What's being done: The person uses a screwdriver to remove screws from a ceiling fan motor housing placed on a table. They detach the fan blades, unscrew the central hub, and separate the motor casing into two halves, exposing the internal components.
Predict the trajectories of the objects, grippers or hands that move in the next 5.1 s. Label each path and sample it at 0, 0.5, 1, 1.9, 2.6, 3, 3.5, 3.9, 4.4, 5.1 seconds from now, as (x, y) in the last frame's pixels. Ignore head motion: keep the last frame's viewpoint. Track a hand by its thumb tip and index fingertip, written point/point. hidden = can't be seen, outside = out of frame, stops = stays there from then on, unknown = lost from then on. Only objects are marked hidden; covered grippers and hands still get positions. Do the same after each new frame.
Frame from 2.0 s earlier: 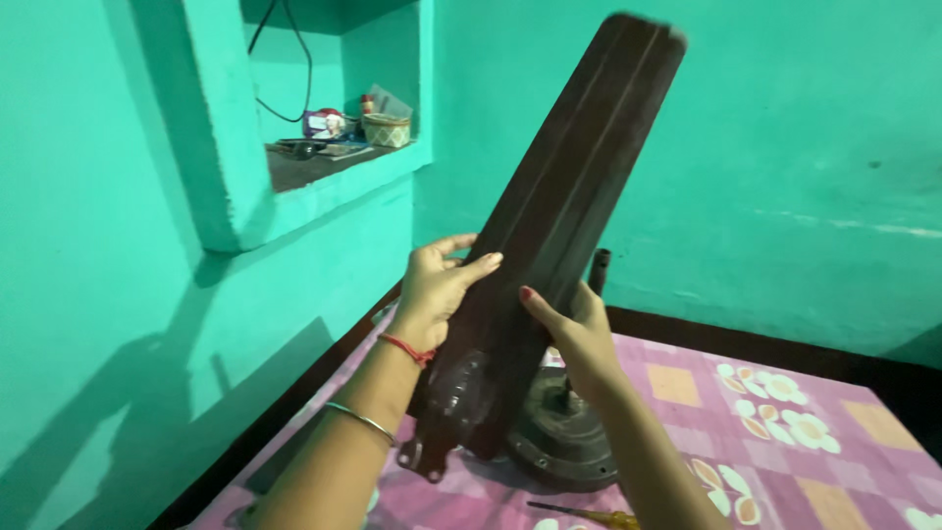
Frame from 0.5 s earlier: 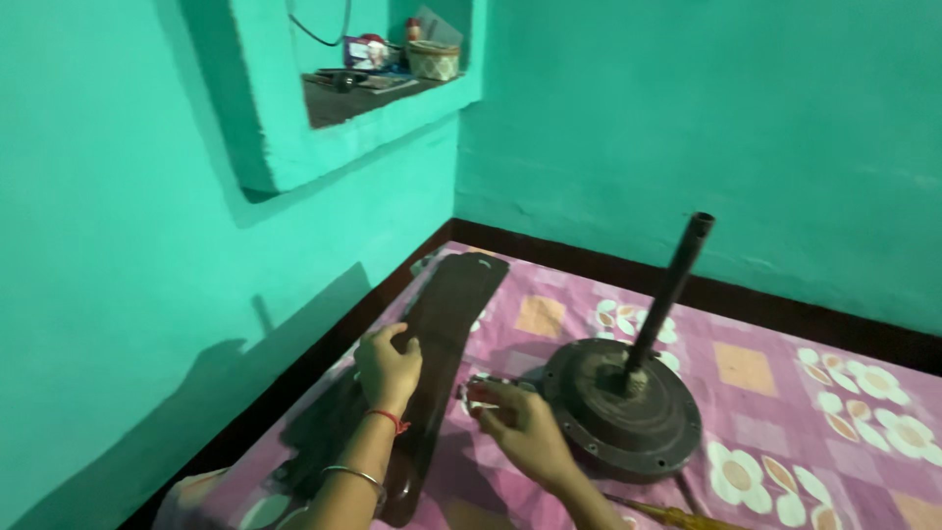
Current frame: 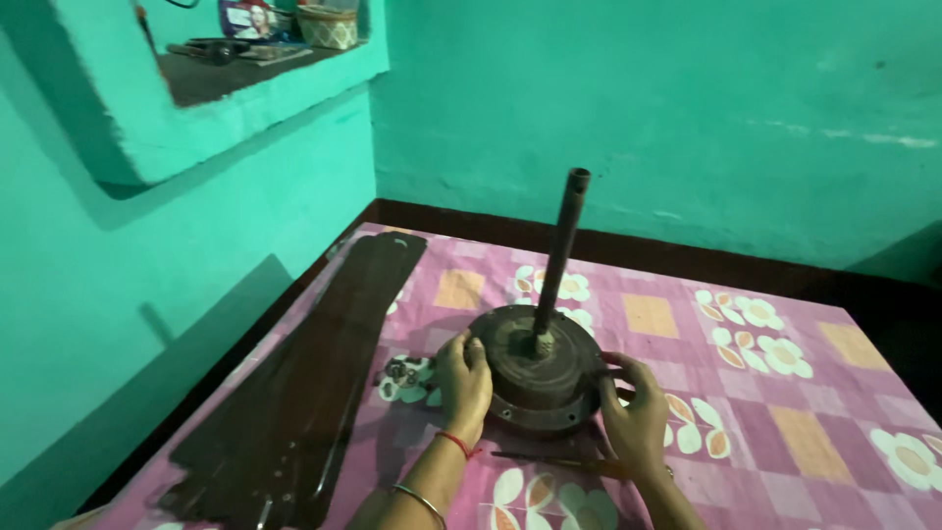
yellow-handled screwdriver: (583, 465) (583, 465) (583, 465) (682, 461) (602, 404) (594, 424) (591, 429) (598, 434) stops
small metal clamp bracket: (543, 344) (543, 344) (543, 344) (543, 344) (551, 331) stops
left hand: (475, 341)/(470, 331) (468, 347)/(469, 340) (478, 326)/(481, 320) (552, 339)/(541, 314) (547, 348)/(544, 322) (544, 344)/(536, 337) (543, 349)/(535, 333) stops
right hand: (604, 374)/(604, 353) (598, 375)/(607, 360) (600, 389)/(605, 375) (701, 471)/(700, 457) (603, 424)/(604, 396) (595, 443)/(602, 412) (595, 448)/(599, 419) (602, 453)/(605, 421) (602, 462)/(608, 427) (608, 461)/(615, 429)

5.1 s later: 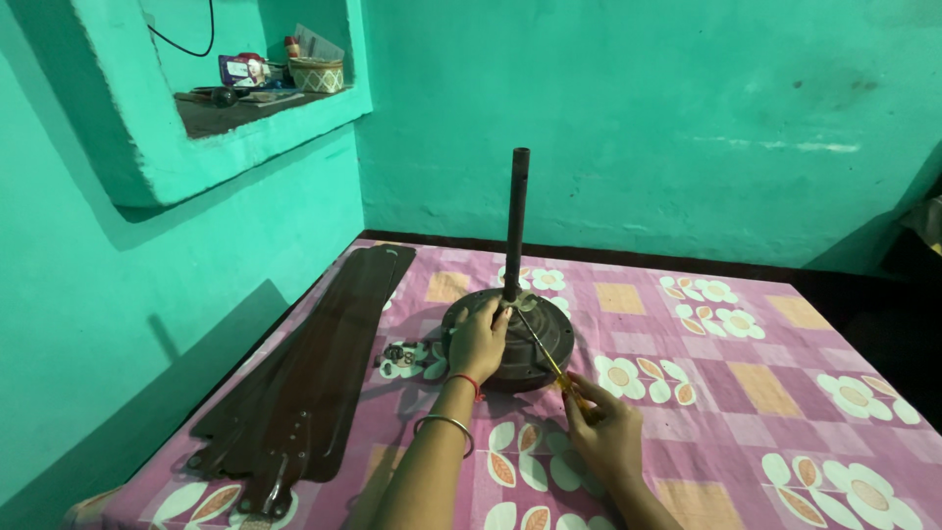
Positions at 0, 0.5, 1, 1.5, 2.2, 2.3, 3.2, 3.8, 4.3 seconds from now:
right hand: (568, 398)/(573, 373) (566, 398)/(570, 375) (563, 400)/(564, 375) (572, 389)/(565, 387) (572, 397)/(555, 401) (571, 403)/(558, 398) (581, 399)/(577, 389) (581, 398)/(582, 382) (581, 400)/(584, 380)

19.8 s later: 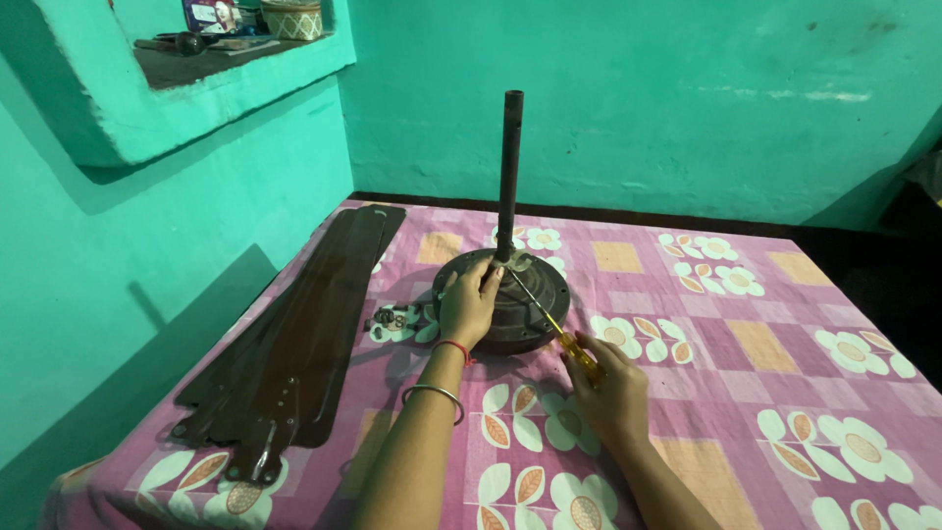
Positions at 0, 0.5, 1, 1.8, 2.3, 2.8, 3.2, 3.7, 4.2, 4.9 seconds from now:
yellow-handled screwdriver: (565, 340) (566, 339) (564, 339) (569, 337) (605, 334) (595, 340) stops
right hand: (567, 359)/(578, 333) (566, 357)/(579, 333) (568, 356)/(577, 334) (573, 357)/(580, 334) (604, 353)/(615, 335) (583, 354)/(590, 336) (546, 311)/(550, 301) (508, 276)/(517, 270) (511, 284)/(520, 274) (520, 293)/(529, 278)

